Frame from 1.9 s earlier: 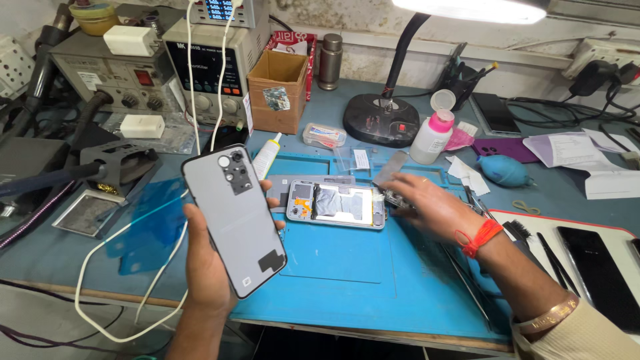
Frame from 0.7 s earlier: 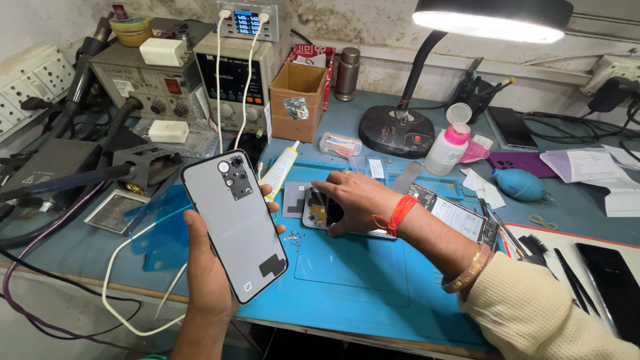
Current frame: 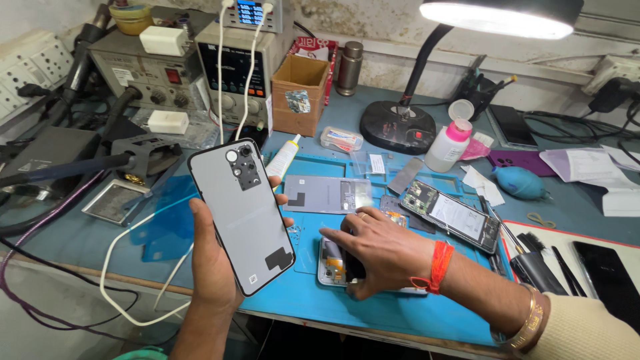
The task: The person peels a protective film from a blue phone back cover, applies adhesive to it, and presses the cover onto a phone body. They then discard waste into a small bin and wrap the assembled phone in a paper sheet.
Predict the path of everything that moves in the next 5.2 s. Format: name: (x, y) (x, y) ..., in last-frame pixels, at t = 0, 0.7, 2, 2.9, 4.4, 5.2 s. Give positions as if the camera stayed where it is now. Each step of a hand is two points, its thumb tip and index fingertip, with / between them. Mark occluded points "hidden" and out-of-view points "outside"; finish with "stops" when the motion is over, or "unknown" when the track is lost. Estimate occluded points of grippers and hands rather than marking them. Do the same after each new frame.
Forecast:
light blue phone back cover: (241, 217) (265, 218) (401, 225) (367, 268) stops
left hand: (188, 201)/(255, 170) (217, 200)/(280, 171) (309, 213)/(308, 172) (320, 296)/(329, 244) (317, 296)/(327, 274) (327, 301)/(327, 256)
right hand: (358, 296)/(324, 228) (417, 220)/(404, 184) (423, 258)/(400, 215) (392, 300)/(367, 262) stops

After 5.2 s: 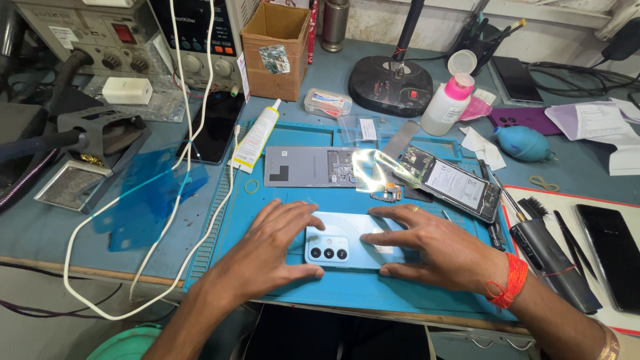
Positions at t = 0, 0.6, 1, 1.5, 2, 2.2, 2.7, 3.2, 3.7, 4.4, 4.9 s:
light blue phone back cover: (358, 242) (372, 215) (360, 216) (355, 228) (356, 233) (352, 222) (356, 228) (359, 228) (355, 228) (358, 222) (347, 233)
phone body with exposed battery: (358, 245) (372, 213) (361, 214) (356, 226) (357, 232) (353, 222) (357, 228) (360, 228) (355, 228) (359, 222) (347, 233)
left hand: (318, 277)/(317, 231) (342, 237)/(316, 152) (356, 206)/(350, 162) (347, 200)/(343, 158) (347, 206)/(351, 172) (342, 195)/(345, 164) (378, 200)/(369, 171) (379, 198)/(369, 169) (366, 186)/(357, 165) (344, 187)/(349, 167) (353, 181)/(349, 174)
right hand: (384, 275)/(356, 238) (371, 202)/(365, 187) (371, 204)/(373, 188) (390, 189)/(379, 173) (392, 195)/(386, 192) (390, 191)/(377, 184) (386, 197)/(374, 182) (379, 184)/(380, 182) (379, 205)/(366, 183) (394, 192)/(384, 177) (358, 203)/(354, 205)

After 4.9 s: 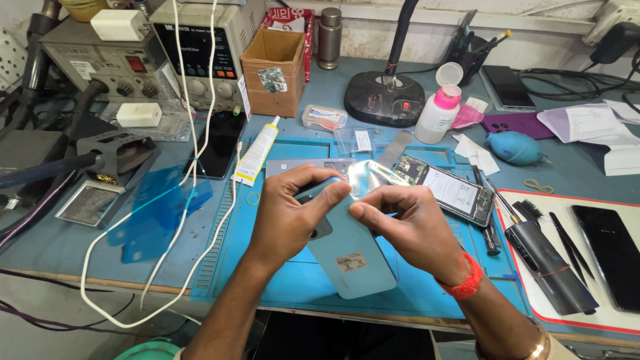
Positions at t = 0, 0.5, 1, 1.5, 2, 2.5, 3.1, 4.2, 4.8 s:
light blue phone back cover: (345, 240) (338, 237) (331, 239) (328, 238) (338, 200) (358, 224) (356, 226) (343, 212) (340, 209)
phone body with exposed battery: (345, 240) (338, 237) (331, 239) (328, 238) (338, 200) (358, 222) (356, 226) (343, 212) (340, 209)
left hand: (349, 189)/(345, 184) (334, 181)/(334, 180) (318, 176)/(320, 177) (307, 179)/(310, 182) (272, 180)/(281, 180) (360, 197)/(352, 176) (373, 189)/(363, 173) (353, 154)/(345, 156) (343, 142)/(335, 145)
right hand: (355, 211)/(352, 213) (369, 241)/(367, 244) (379, 263)/(372, 254) (376, 269)/(366, 250) (394, 222)/(385, 202) (390, 197)/(379, 177) (373, 196)/(367, 186) (375, 244)/(372, 240) (376, 240)/(368, 234)

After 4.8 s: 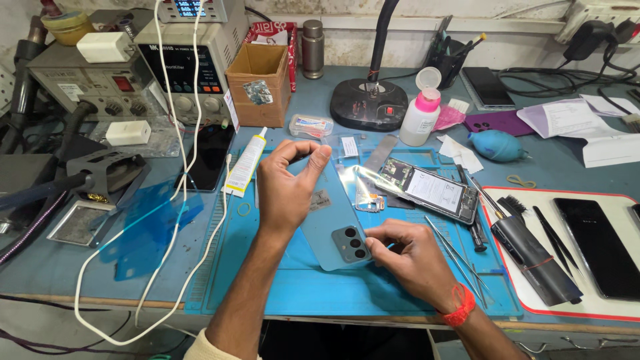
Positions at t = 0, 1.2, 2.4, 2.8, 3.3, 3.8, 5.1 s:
light blue phone back cover: (331, 215) (324, 227) (347, 214) (343, 220) (344, 220) (344, 241) (296, 211)
phone body with exposed battery: (331, 215) (324, 227) (345, 212) (341, 218) (342, 220) (340, 241) (296, 211)
left hand: (329, 149)/(322, 152) (268, 198)/(311, 167) (347, 216)/(341, 184) (347, 216)/(336, 186) (320, 199)/(346, 166) (325, 191)/(362, 197) (244, 196)/(276, 159)
right hand: (369, 243)/(360, 238) (296, 338)/(301, 249) (336, 203)/(353, 179) (366, 182)/(354, 176) (375, 173)/(360, 166) (331, 177)/(337, 150) (339, 259)/(347, 208)

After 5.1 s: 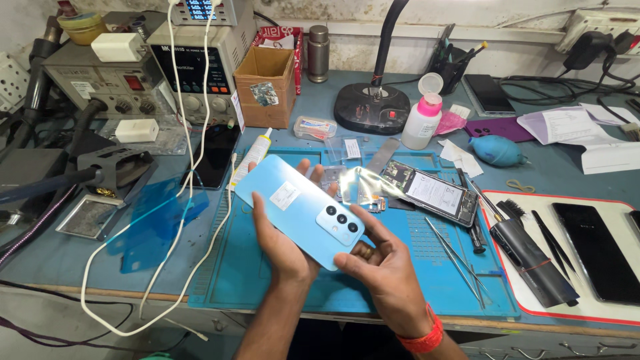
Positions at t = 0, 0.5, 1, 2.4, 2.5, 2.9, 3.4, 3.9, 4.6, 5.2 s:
light blue phone back cover: (299, 211) (292, 215) (296, 218) (336, 231) (337, 234) (339, 235) (342, 225) (342, 230) (338, 238) (334, 245)
phone body with exposed battery: (299, 211) (292, 215) (296, 218) (336, 231) (337, 234) (339, 235) (340, 223) (340, 229) (338, 238) (330, 245)
left hand: (248, 194)/(280, 160) (229, 213)/(277, 166) (228, 215)/(287, 167) (290, 209)/(353, 190) (295, 211)/(355, 191) (300, 213)/(362, 197) (309, 234)/(348, 196) (307, 230)/(362, 213) (294, 191)/(359, 188) (317, 182)/(346, 176)
right hand: (340, 258)/(349, 209) (361, 244)/(357, 212) (375, 234)/(360, 226) (364, 205)/(371, 189) (366, 196)/(370, 183) (363, 178)/(349, 170) (319, 207)/(339, 166) (364, 173)/(345, 176) (364, 224)/(359, 172) (324, 201)/(356, 132)

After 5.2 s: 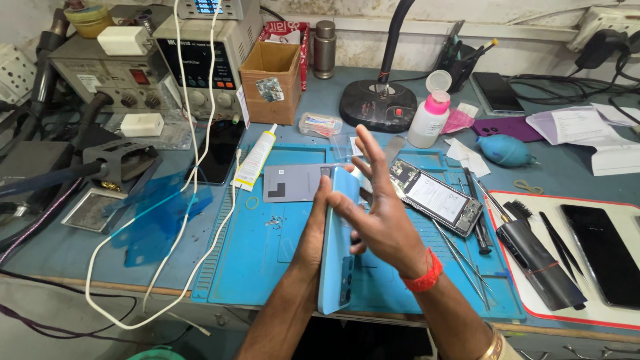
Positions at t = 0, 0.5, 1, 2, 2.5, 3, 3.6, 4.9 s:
light blue phone back cover: (338, 243) (323, 227) (301, 206) (308, 204) (303, 208) (317, 216) (337, 226) (328, 223)
phone body with exposed battery: (334, 243) (321, 227) (301, 206) (308, 204) (303, 208) (317, 216) (337, 226) (328, 223)
left hand: (322, 179)/(351, 173) (290, 173)/(320, 156) (237, 182)/(266, 139) (242, 194)/(292, 156) (228, 211)/(288, 157) (254, 210)/(324, 172) (283, 211)/(347, 188) (327, 207)/(330, 192)
right hand: (329, 199)/(362, 129) (311, 279)/(343, 194) (344, 261)/(349, 219) (371, 243)/(362, 215) (383, 237)/(366, 226) (382, 241)/(373, 252) (374, 228)/(372, 196) (366, 227)/(356, 217)

